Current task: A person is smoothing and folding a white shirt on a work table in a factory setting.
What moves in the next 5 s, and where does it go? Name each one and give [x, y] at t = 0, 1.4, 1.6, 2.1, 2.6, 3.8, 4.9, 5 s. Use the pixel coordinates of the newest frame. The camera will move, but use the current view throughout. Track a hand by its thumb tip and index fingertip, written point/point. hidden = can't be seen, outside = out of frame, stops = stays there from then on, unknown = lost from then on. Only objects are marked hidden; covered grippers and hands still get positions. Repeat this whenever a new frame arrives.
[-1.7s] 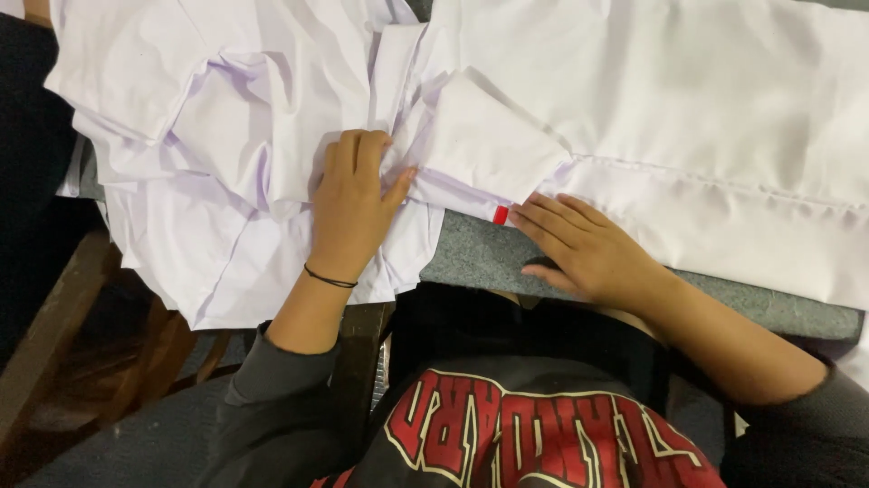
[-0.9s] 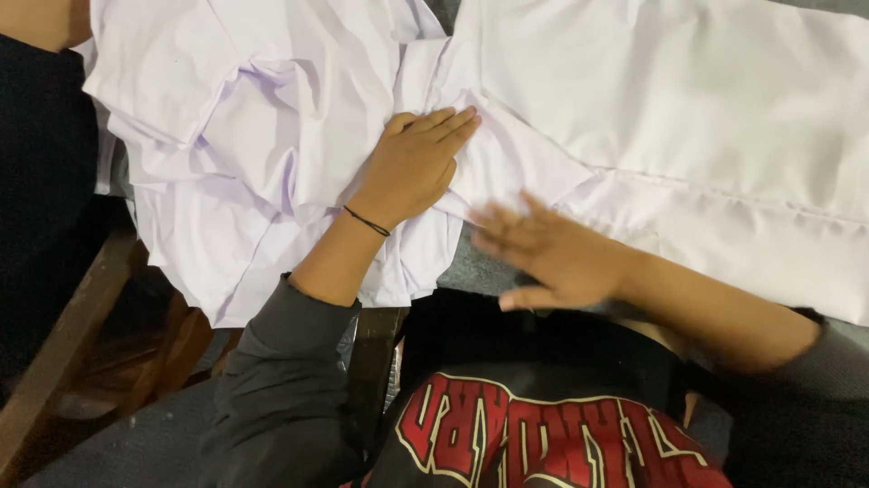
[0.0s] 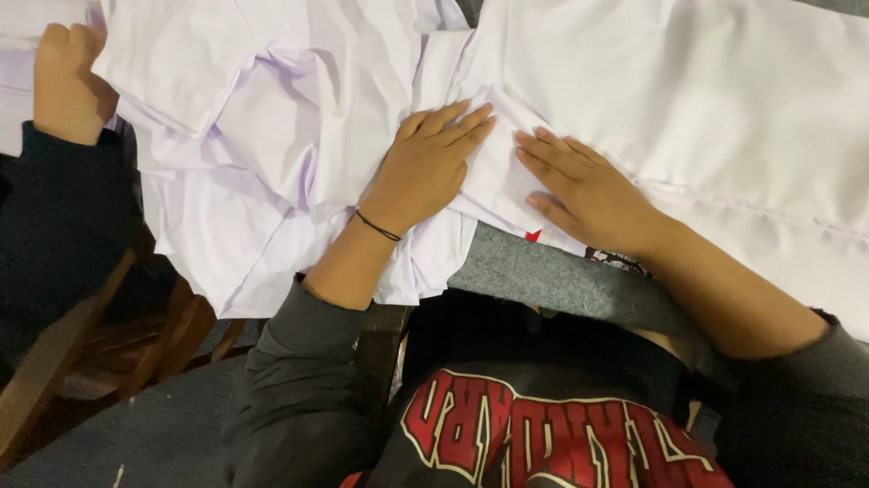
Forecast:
white shirt with red tag and black badge: [686, 152] [685, 152] [679, 141] [689, 142] [688, 148] [722, 146] [717, 154] [723, 155]
left hand: [461, 153]/[495, 123] [445, 134]/[488, 108] [441, 139]/[487, 120] [447, 141]/[490, 120] [453, 140]/[492, 123] [508, 96]/[526, 37] [527, 180]/[486, 115] [520, 190]/[482, 132]
right hand: [530, 203]/[516, 152] [483, 211]/[466, 153] [494, 321]/[454, 301] [480, 289]/[441, 251] [548, 244]/[506, 220] [667, 107]/[695, 85] [652, 59]/[676, 16] [656, 48]/[662, 16]

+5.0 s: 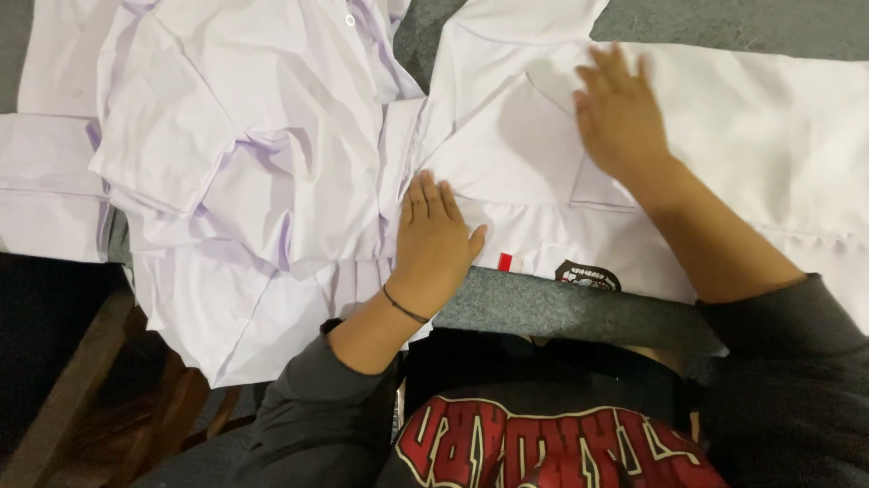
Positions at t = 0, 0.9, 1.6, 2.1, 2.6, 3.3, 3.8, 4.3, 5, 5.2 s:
white shirt with red tag and black badge: [652, 176] [646, 174] [660, 175] [661, 162] [656, 160] [644, 155] [642, 154] [642, 155] [640, 159] [642, 163]
left hand: [484, 227]/[442, 180] [499, 266]/[470, 213] [502, 153]/[491, 128] [484, 135]/[491, 102] [483, 114]/[487, 106] [461, 124]/[490, 132] [471, 108]/[471, 98] [452, 117]/[479, 117] [512, 171]/[531, 146] [517, 193]/[528, 143]
right hand: [579, 95]/[579, 70] [561, 65]/[583, 20] [568, 140]/[598, 122] [574, 154]/[605, 112] [581, 153]/[619, 100] [576, 176]/[559, 169] [564, 194]/[550, 192] [572, 185]/[561, 190] [513, 248]/[498, 188] [524, 257]/[503, 202]

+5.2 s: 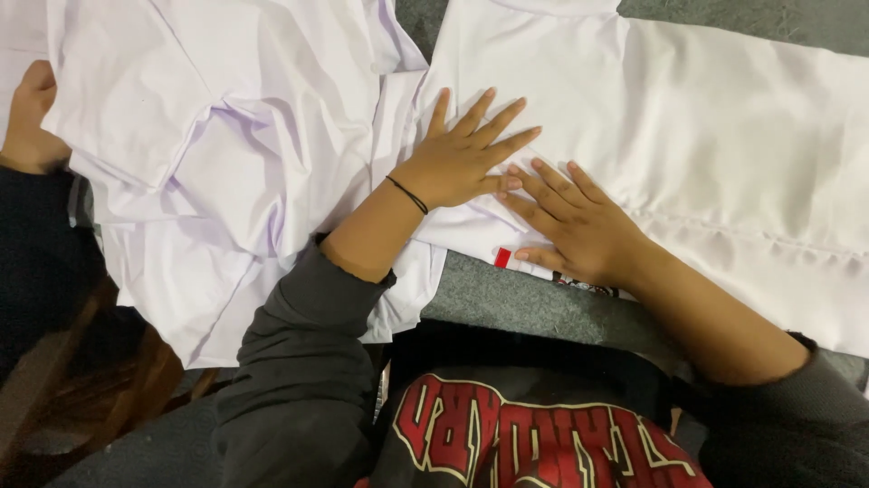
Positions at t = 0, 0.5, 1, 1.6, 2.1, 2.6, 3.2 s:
white shirt with red tag and black badge: [659, 165] [682, 171] [653, 169] [678, 179] [680, 204] [685, 206] [673, 204]
left hand: [519, 185]/[536, 130] [506, 176]/[507, 111] [613, 26]/[650, 20] outside/[620, 23] [565, 115]/[561, 152] [588, 122]/[595, 127] [489, 61]/[479, 61]
right hand: [521, 257]/[503, 195] [685, 272]/[662, 246] outside outside outside outside outside

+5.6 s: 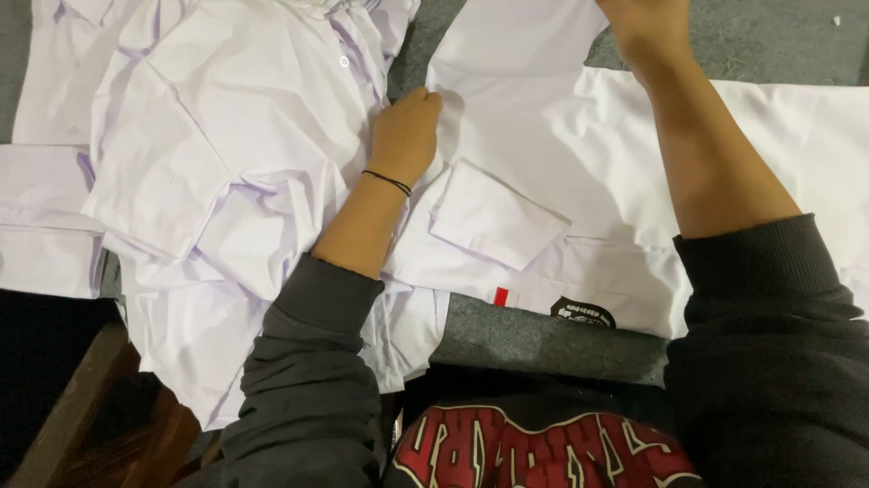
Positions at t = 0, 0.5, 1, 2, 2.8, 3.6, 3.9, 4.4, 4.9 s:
white shirt with red tag and black badge: [645, 203] [660, 216] [649, 226] [657, 229] [647, 230] [667, 236] [664, 234] [668, 236] [661, 237]
left hand: [428, 124]/[433, 117] [489, 109]/[487, 98] [455, 169]/[459, 159] [441, 129]/[425, 124] [437, 146]/[436, 130] [552, 174]/[542, 127] [548, 173]/[533, 125] [546, 173]/[530, 125] [493, 206]/[511, 166]

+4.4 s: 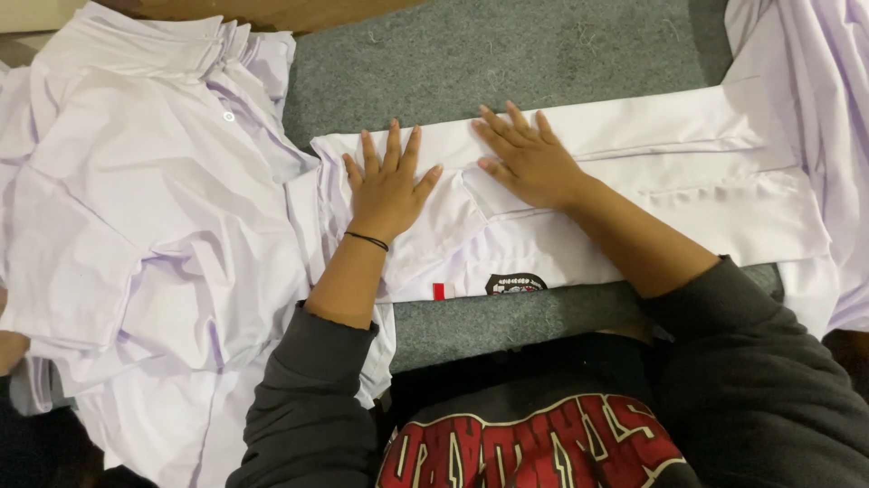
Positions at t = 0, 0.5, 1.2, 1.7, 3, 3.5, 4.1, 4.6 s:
white shirt with red tag and black badge: [563, 194] [559, 196] [540, 187] [541, 187] [539, 190] [531, 189] [548, 195] [545, 194]
left hand: [439, 167]/[415, 128] [405, 211]/[412, 170] [369, 255]/[384, 226] [382, 221]/[381, 219] [364, 190]/[363, 190] [389, 187]/[400, 159] [403, 214]/[360, 174] [459, 234]/[427, 182]
right hand: [481, 162]/[474, 122] [561, 150]/[547, 115] [462, 214]/[437, 205] [463, 200]/[454, 193] [469, 179]/[461, 174] [431, 203]/[422, 168] [485, 196]/[508, 136] [473, 202]/[485, 150]

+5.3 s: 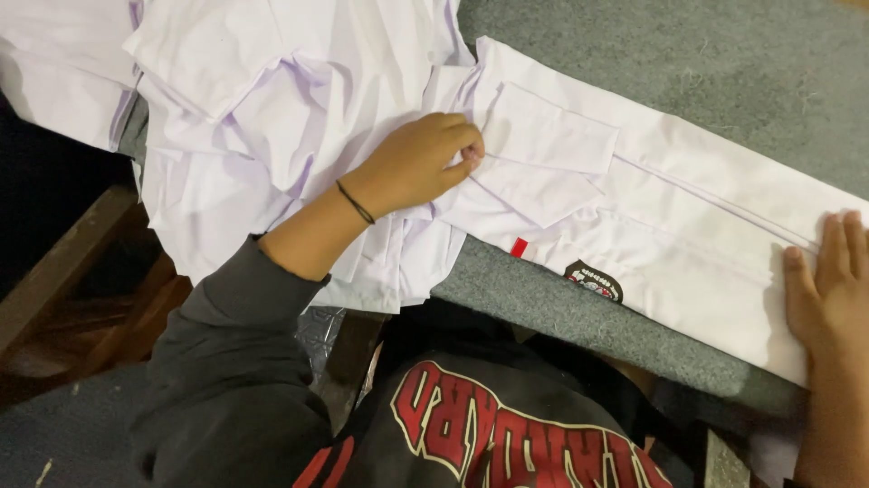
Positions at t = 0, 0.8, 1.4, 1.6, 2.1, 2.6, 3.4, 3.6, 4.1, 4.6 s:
white shirt with red tag and black badge: [652, 217] [652, 218] [651, 217] [654, 217] [658, 221] [658, 215] [647, 208] [646, 208] [649, 210] [674, 222]
left hand: [474, 159]/[473, 165] [414, 186]/[398, 175] [401, 183]/[406, 178] [496, 192]/[501, 168] [466, 43]/[486, 22] [477, 46]/[485, 41] [488, 45]/[489, 35] [485, 41]/[492, 40] [513, 36]/[499, 46] [493, 46]/[499, 40]
right hand: [796, 252]/[836, 219] [802, 251]/[827, 223] [800, 252]/[823, 223] [805, 251]/[829, 224] [784, 210]/[794, 192] [485, 124]/[495, 71] [473, 138]/[474, 87] [473, 138]/[474, 88] [475, 138]/[476, 88] [559, 135]/[582, 92]

